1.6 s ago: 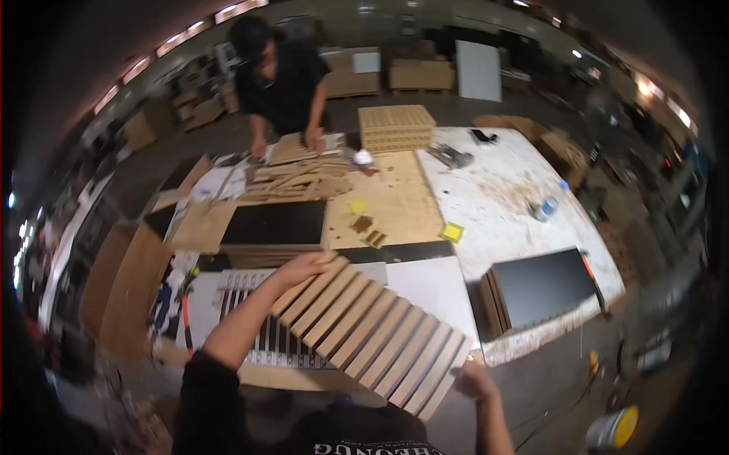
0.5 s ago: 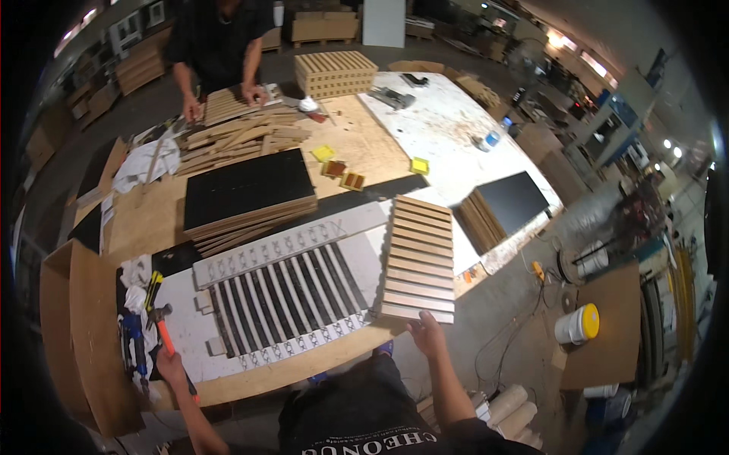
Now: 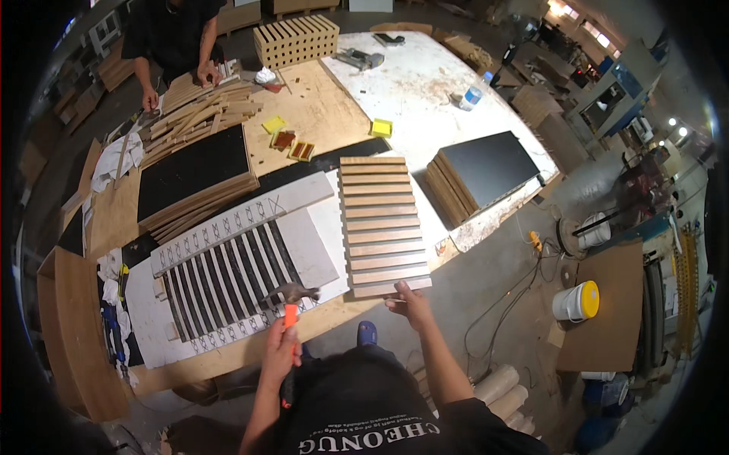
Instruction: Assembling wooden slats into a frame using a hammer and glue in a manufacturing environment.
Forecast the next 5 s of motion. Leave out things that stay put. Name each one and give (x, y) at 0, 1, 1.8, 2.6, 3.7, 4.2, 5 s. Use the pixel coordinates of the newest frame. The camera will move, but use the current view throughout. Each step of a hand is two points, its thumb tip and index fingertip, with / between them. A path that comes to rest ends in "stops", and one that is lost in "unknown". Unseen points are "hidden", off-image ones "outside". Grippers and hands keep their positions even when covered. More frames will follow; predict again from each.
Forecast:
slatted wooden panel: (382, 225) (382, 220) (382, 220) (382, 223) (389, 211) stops
claw hammer with orange handle: (288, 336) (347, 339) (350, 337) (304, 348) (356, 336) (372, 330) (369, 330)
left hand: (291, 326)/(295, 320) (348, 332)/(351, 325) (349, 329)/(354, 326) (299, 332)/(308, 334) (357, 331)/(362, 327) (373, 330)/(370, 329) (371, 328)/(369, 331)
right hand: (403, 283)/(397, 284) (438, 279)/(439, 274) (438, 278)/(439, 274) (402, 293)/(408, 285) (450, 267)/(448, 262) stops

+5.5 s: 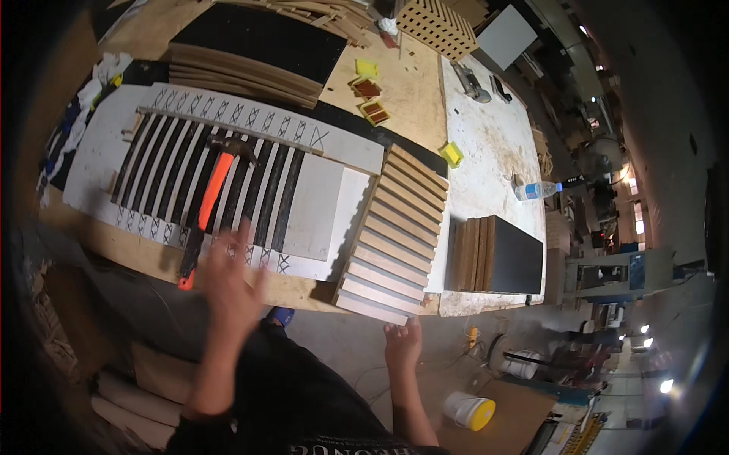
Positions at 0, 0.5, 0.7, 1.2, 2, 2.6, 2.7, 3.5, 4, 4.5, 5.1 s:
slatted wooden panel: (398, 233) (403, 251) (404, 253) (382, 266) (387, 255) (423, 259) (432, 254) (440, 215) (439, 224) (443, 227) (447, 226)
claw hammer with orange handle: (210, 202) (210, 202) (210, 202) (210, 202) (210, 202) (210, 202) (210, 202) (221, 199) (216, 187) (400, 259) (420, 283)
left hand: (263, 263)/(243, 221) (358, 338)/(344, 301) (363, 345)/(352, 305) (298, 334)/(303, 300) (284, 274)/(299, 286) (338, 284)/(328, 291) (349, 284)/(335, 286) (224, 200)/(215, 166) (220, 196)/(238, 159) (391, 274)/(391, 263) (402, 292)/(430, 281)
right hand: (417, 316)/(412, 310) (404, 345)/(392, 335) (396, 346)/(383, 334) (400, 300)/(384, 285) (430, 352)/(453, 301) (406, 357)/(423, 324) (422, 344)/(437, 315) (428, 305)/(448, 287) (415, 290)/(442, 283) (411, 293)/(438, 281) (409, 294)/(438, 281)

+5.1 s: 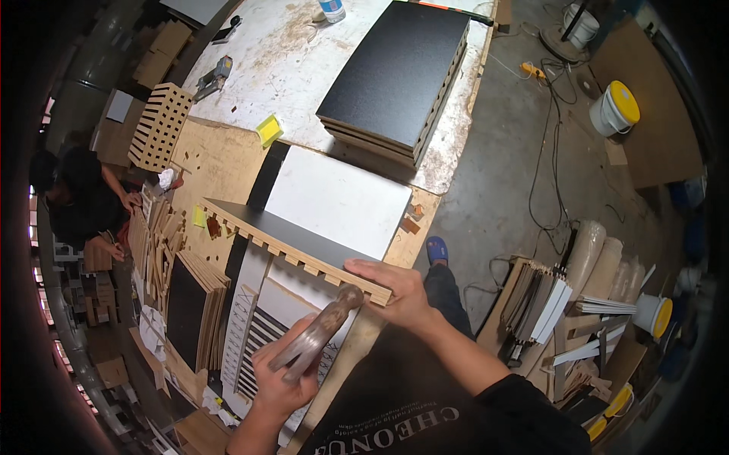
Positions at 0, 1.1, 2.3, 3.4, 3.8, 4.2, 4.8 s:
slatted wooden panel: (293, 248) (277, 235) (288, 245) (309, 255) (323, 257) (333, 259) (344, 265)
claw hammer with orange handle: (303, 350) (291, 331) (284, 329) (287, 330) (281, 325) (279, 318) (279, 311)
left hand: (318, 350)/(317, 323) (309, 335)/(304, 326) (299, 334)/(293, 325) (306, 333)/(299, 324) (299, 330)/(292, 322) (296, 323)/(289, 316) (289, 319)/(283, 311)
right hand: (358, 295)/(351, 265) (336, 279)/(331, 249) (355, 291)/(346, 261) (383, 299)/(373, 272) (396, 305)/(391, 280) (408, 308)/(404, 285) (424, 315)/(425, 292)

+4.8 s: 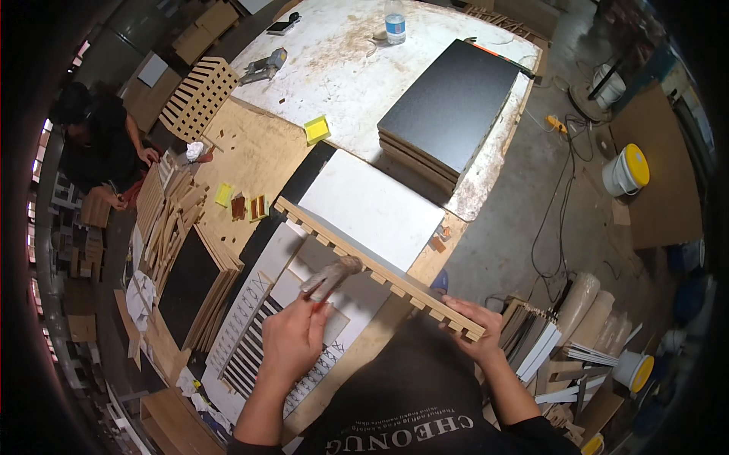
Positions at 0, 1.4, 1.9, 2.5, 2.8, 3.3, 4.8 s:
slatted wooden panel: (379, 267) (404, 271) (404, 271) (404, 273) (405, 272) (407, 274) (377, 272)
claw hammer with orange handle: (318, 298) (284, 265) (291, 269) (290, 269) (284, 261) (270, 252) (250, 353)
left hand: (324, 308)/(317, 300) (293, 269)/(285, 258) (299, 275)/(292, 263) (303, 274)/(294, 261) (290, 268)/(282, 256) (278, 258)/(270, 241) (254, 277)/(255, 243)
right hand: (445, 324)/(450, 303) (465, 328)/(471, 307) (466, 328)/(472, 307) (465, 329)/(472, 308) (466, 328)/(472, 307) (465, 328)/(472, 307) (482, 268)/(462, 271)

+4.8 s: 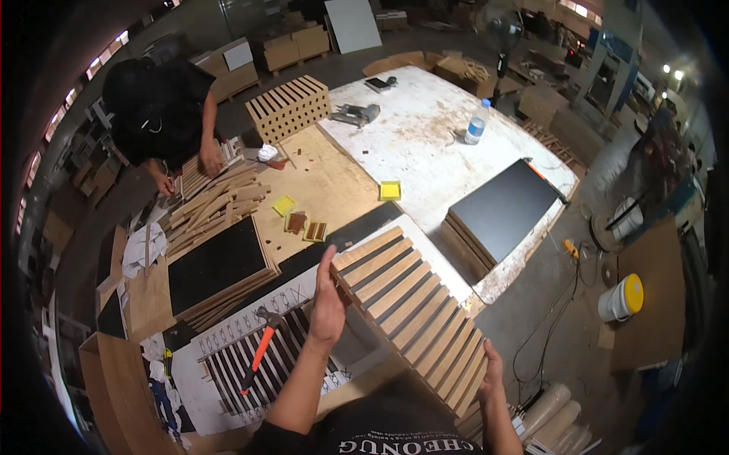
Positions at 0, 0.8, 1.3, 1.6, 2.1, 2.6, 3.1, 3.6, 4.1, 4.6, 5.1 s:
slatted wooden panel: (412, 316) (396, 327) (397, 326) (399, 326) (380, 302) (348, 315) (359, 318) (372, 324) stops
claw hammer with orange handle: (261, 348) (261, 348) (261, 348) (261, 348) (261, 348) (261, 348) (261, 348) (260, 351) (270, 324) (289, 295) (279, 298)
left hand: (324, 282)/(327, 256) (354, 244)/(354, 236) (353, 238)/(358, 234) (354, 240)/(362, 233) (327, 244)/(334, 236) (295, 256)/(311, 250) (301, 255)/(312, 244) (283, 355)/(263, 338) (269, 294)/(279, 287) (293, 267)/(298, 256) (282, 270)/(286, 259)
right hand: (486, 340)/(468, 339) (433, 371)/(416, 371) (433, 371)/(416, 370) (434, 369)/(417, 369) (446, 360)/(444, 346) (395, 375)/(402, 324) (385, 266)/(407, 218) (414, 258)/(428, 227) (417, 258)/(428, 230) (414, 259)/(424, 233) (409, 260)/(417, 235)

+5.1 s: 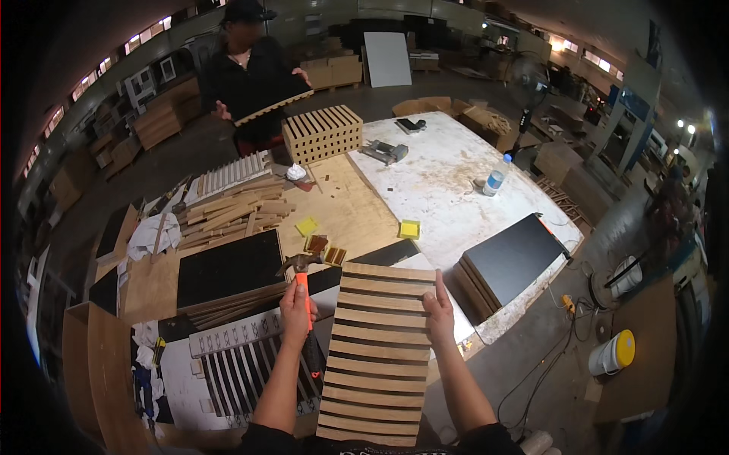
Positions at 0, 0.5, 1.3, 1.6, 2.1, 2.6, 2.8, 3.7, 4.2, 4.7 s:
slatted wooden panel: (378, 353) (381, 352) (375, 344) (374, 345) (375, 347) (379, 349) (384, 347) (431, 357) (425, 355) (422, 356)
claw hammer with orange handle: (305, 309) (316, 311) hidden hidden hidden hidden hidden (350, 341) (346, 334) (356, 336)
left hand: (307, 286)/(311, 277) (317, 288)/(319, 278) (329, 304)/(329, 283) (327, 303)/(327, 283) (326, 302)/(326, 283) (328, 303)/(328, 284) (348, 301)/(350, 281) (348, 329)/(359, 326) (355, 324)/(364, 322) (362, 328)/(367, 323)
right hand: (427, 296)/(436, 275) (426, 298)/(438, 275) (431, 293)/(413, 279) (435, 298)/(414, 284) (433, 299)/(413, 284) (434, 307)/(414, 294) (442, 323)/(434, 316) (488, 336)/(478, 326) (479, 332)/(465, 325) (477, 331)/(463, 324)

